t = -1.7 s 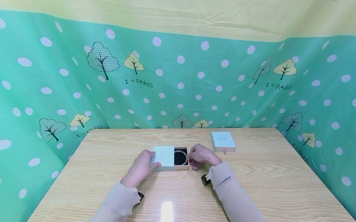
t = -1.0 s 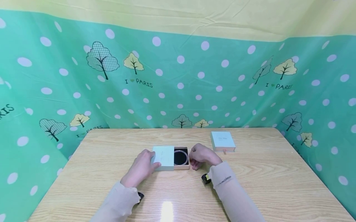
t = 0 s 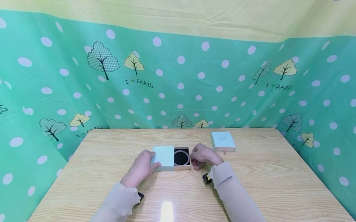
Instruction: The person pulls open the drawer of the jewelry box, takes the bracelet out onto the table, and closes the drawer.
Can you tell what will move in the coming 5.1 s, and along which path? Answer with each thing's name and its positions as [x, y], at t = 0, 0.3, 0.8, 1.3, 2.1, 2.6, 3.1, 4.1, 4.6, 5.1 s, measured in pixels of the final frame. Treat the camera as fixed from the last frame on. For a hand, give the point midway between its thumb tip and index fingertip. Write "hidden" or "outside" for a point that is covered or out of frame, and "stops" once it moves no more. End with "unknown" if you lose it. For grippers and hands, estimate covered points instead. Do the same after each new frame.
right hand: [190, 161] [190, 161] [191, 161] [191, 161] [192, 161] [192, 161] [192, 160] [190, 150] [183, 152] [180, 153]

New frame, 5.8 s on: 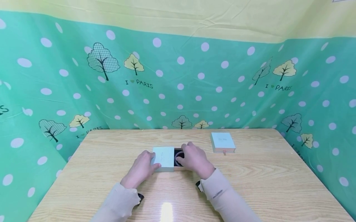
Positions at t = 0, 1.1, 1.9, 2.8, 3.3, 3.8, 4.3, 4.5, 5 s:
right hand: [177, 155] [176, 158] [177, 163] [177, 162] [176, 162] [176, 160] [177, 158] [177, 158] [179, 156]

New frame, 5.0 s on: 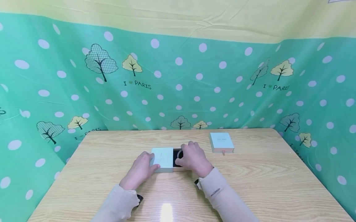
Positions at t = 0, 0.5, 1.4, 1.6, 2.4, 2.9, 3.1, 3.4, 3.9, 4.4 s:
pale bangle bracelet: [183, 155] [185, 154] [190, 152] [192, 152] [196, 152] hidden hidden hidden hidden hidden
right hand: [178, 157] [181, 155] [188, 155] [189, 154] [193, 155] [197, 158] [196, 159] stops

